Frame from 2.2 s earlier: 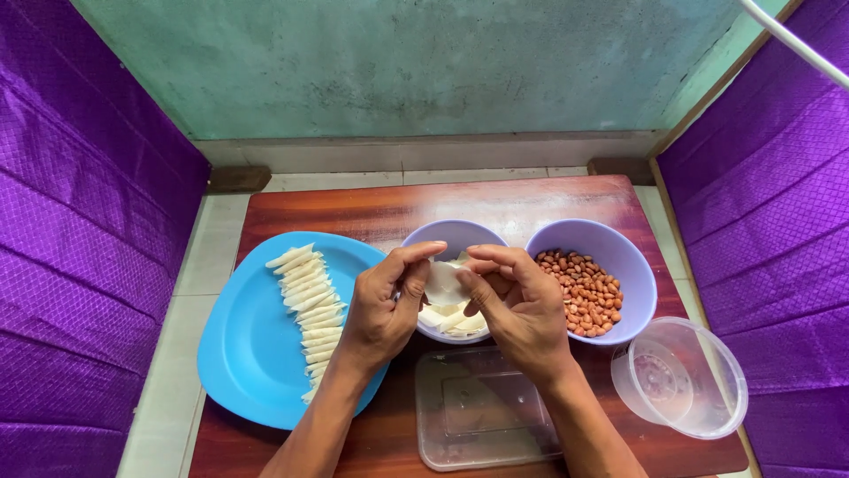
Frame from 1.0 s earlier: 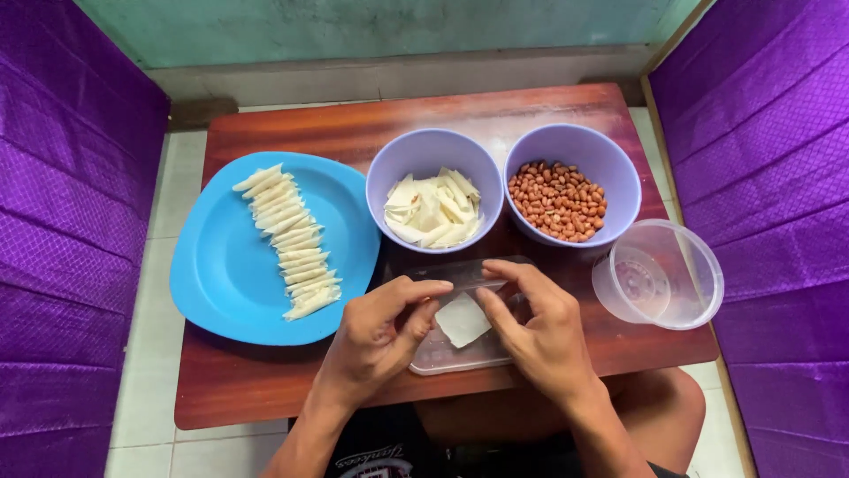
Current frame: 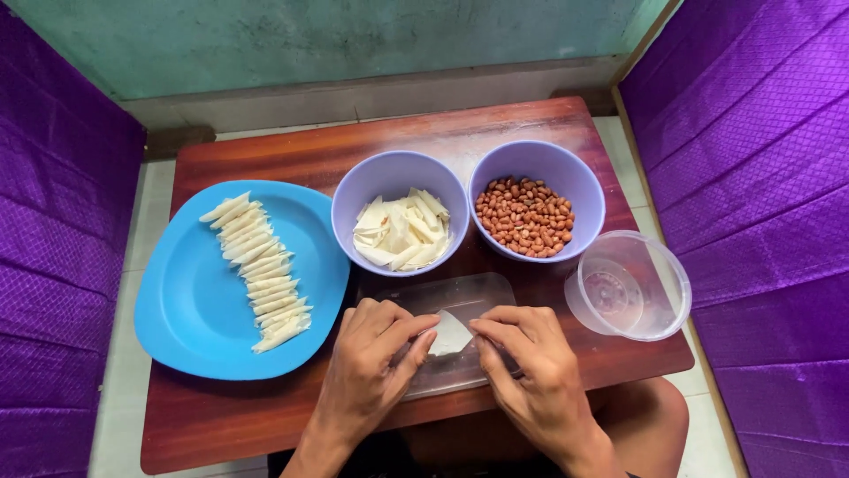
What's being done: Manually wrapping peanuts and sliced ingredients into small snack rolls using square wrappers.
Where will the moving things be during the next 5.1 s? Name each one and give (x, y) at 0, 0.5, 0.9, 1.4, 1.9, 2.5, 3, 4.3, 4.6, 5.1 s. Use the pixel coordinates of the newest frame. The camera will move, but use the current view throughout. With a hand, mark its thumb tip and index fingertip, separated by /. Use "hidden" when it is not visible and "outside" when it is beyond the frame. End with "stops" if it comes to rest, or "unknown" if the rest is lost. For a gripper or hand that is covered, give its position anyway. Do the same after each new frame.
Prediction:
left hand: (432, 334)/(439, 319) (490, 251)/(487, 240) (493, 251)/(492, 243) (490, 248)/(492, 242) (487, 248)/(489, 240) (485, 247)/(489, 240) (492, 277)/(494, 254) (450, 327)/(455, 302) (430, 318)/(436, 320) (437, 333)/(446, 318)
right hand: (481, 341)/(473, 323) (492, 242)/(482, 218) (522, 197)/(521, 199) (515, 228)/(511, 218) (538, 186)/(546, 202) (528, 210)/(528, 209) (530, 244)/(519, 239) (491, 344)/(481, 329) stops

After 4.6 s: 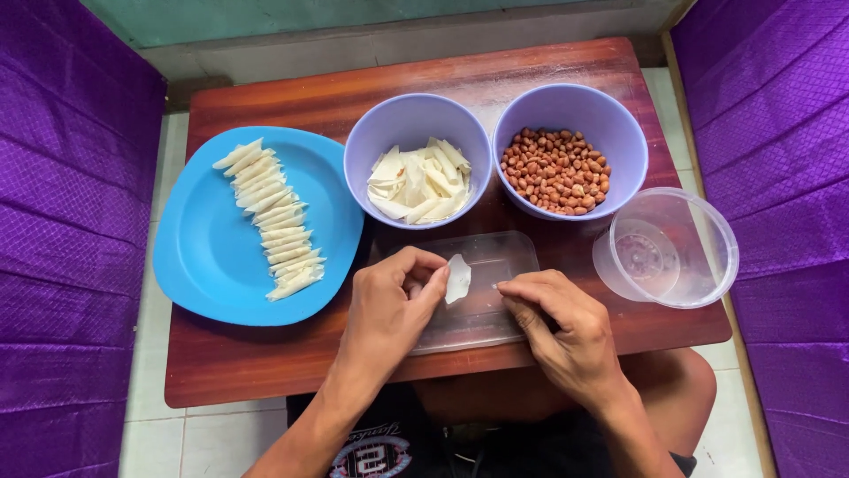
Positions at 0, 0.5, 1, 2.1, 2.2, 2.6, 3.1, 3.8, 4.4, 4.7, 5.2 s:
left hand: (444, 273)/(450, 276) (451, 288)/(461, 274) (450, 298)/(454, 288) (468, 311)/(466, 304) (467, 311)/(465, 304) (466, 310)/(465, 302) (466, 309)/(466, 301) (466, 307)/(467, 296) stops
right hand: (510, 301)/(499, 285) (509, 304)/(500, 287) (507, 305)/(499, 288) (479, 306)/(471, 292) (481, 306)/(473, 292) (487, 303)/(473, 290) (479, 312)/(470, 282) (483, 304)/(475, 279) (481, 304)/(479, 278) (479, 306)/(473, 292) (475, 296)/(477, 291)

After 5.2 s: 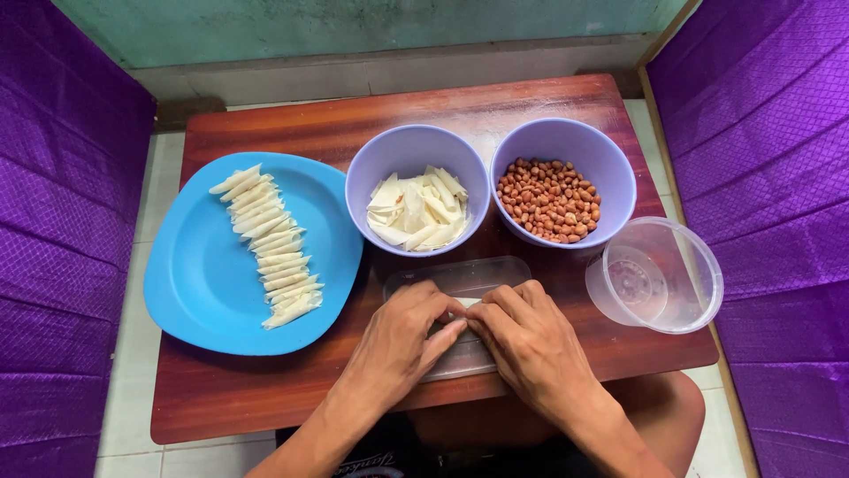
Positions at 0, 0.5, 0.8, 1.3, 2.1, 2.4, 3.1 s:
left hand: (462, 326)/(465, 317) (463, 323)/(463, 306) (463, 321)/(462, 314) (461, 318)/(458, 313) (461, 311)/(456, 302) (459, 314)/(457, 303) (457, 311)/(453, 297)
right hand: (473, 320)/(475, 314) (475, 312)/(480, 314) (476, 317)/(471, 307) (473, 314)/(475, 307) (473, 309)/(471, 304) (471, 308)/(471, 304) (468, 307)/(468, 296)

